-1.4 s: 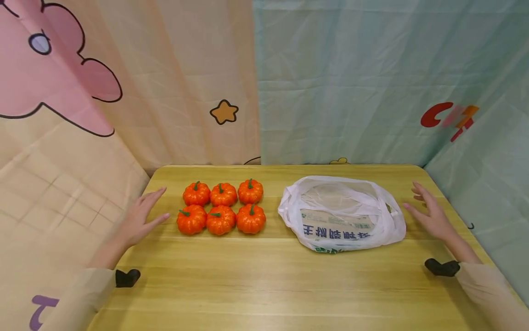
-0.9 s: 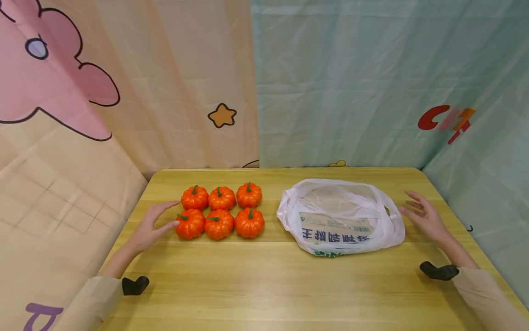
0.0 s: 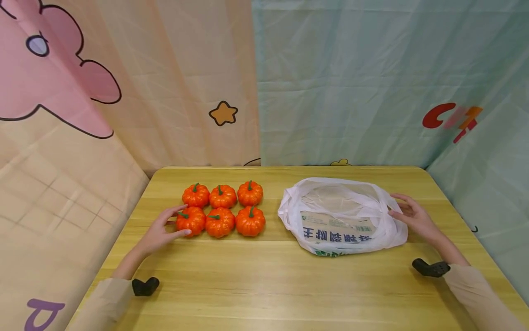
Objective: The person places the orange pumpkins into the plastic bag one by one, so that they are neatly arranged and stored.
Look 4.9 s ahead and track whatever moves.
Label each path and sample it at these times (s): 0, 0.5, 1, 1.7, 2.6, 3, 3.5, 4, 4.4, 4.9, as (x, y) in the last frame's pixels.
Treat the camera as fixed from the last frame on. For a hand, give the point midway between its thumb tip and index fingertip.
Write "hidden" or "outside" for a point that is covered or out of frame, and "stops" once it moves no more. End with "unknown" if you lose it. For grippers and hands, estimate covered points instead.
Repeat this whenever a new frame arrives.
small orange pumpkin: (191, 222) (191, 222) (191, 222) (190, 222) (186, 219) (193, 218) (212, 214) (232, 214) (252, 211) (277, 206)
left hand: (185, 219) (188, 219) (189, 219) (190, 222) (185, 218) (192, 217) (211, 213) (233, 213) (254, 209) (279, 206)

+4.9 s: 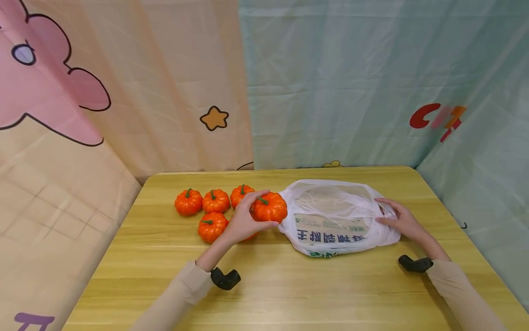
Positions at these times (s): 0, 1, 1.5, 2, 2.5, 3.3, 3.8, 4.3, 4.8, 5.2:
small orange pumpkin: (269, 209) (311, 199) (332, 199) (344, 199) (350, 199) stops
left hand: (272, 208) (315, 197) (334, 197) (347, 198) (352, 198) (354, 199) (352, 198) (340, 191) (320, 187) (304, 188)

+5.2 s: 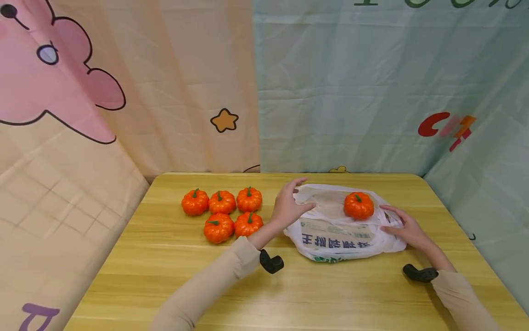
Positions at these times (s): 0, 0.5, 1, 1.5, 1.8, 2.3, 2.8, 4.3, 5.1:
left hand: (310, 191) (274, 189) (232, 188) (202, 189) (192, 191) (187, 197) (191, 198) (191, 200) (182, 199)

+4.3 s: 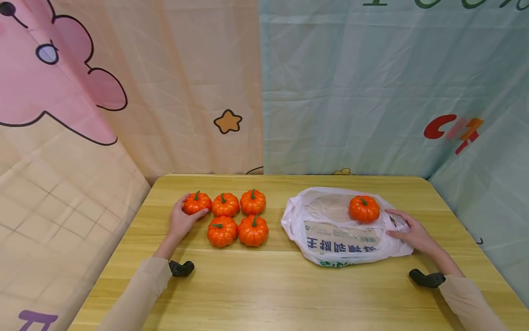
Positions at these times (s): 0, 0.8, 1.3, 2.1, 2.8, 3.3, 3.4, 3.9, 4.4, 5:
small orange pumpkin: (198, 204) (188, 203) (195, 200) (227, 200) (261, 203) (283, 208) (288, 209) (305, 213) (320, 215) (332, 209)
left hand: (194, 202) (184, 201) (192, 199) (224, 198) (260, 201) (282, 206) (287, 207) (306, 212) (321, 213) (332, 208)

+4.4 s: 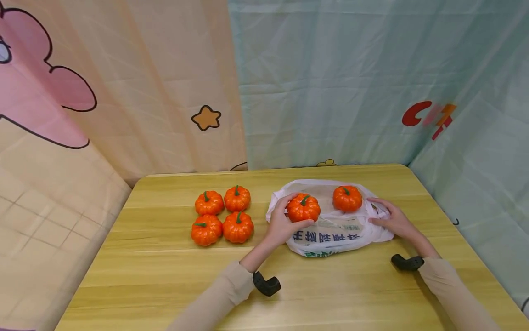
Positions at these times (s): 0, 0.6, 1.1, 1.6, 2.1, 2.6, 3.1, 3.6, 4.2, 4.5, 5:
small orange pumpkin: (303, 209) (315, 202) (319, 199) stops
left hand: (305, 207) (316, 200) (320, 197) (320, 196) (320, 197) (318, 198) (318, 198) (319, 199) (313, 199) (304, 196) (283, 191)

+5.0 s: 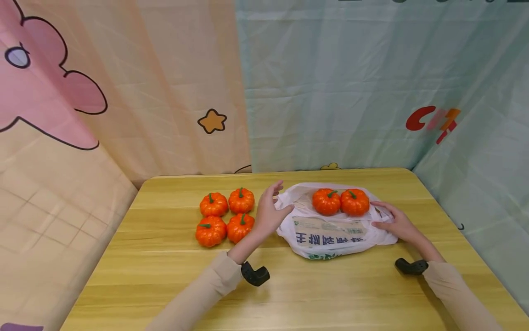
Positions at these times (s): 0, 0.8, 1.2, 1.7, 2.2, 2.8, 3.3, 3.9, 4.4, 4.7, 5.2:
small orange pumpkin: (211, 232) (211, 232) (211, 232) (211, 232) (211, 232) (211, 230) (211, 231) (206, 230) (218, 223) (233, 219) (264, 212)
left hand: (287, 193) (256, 193) (230, 194) (204, 206) (199, 216) (208, 227) (209, 228) (204, 227) (216, 219) (232, 215) (263, 209)

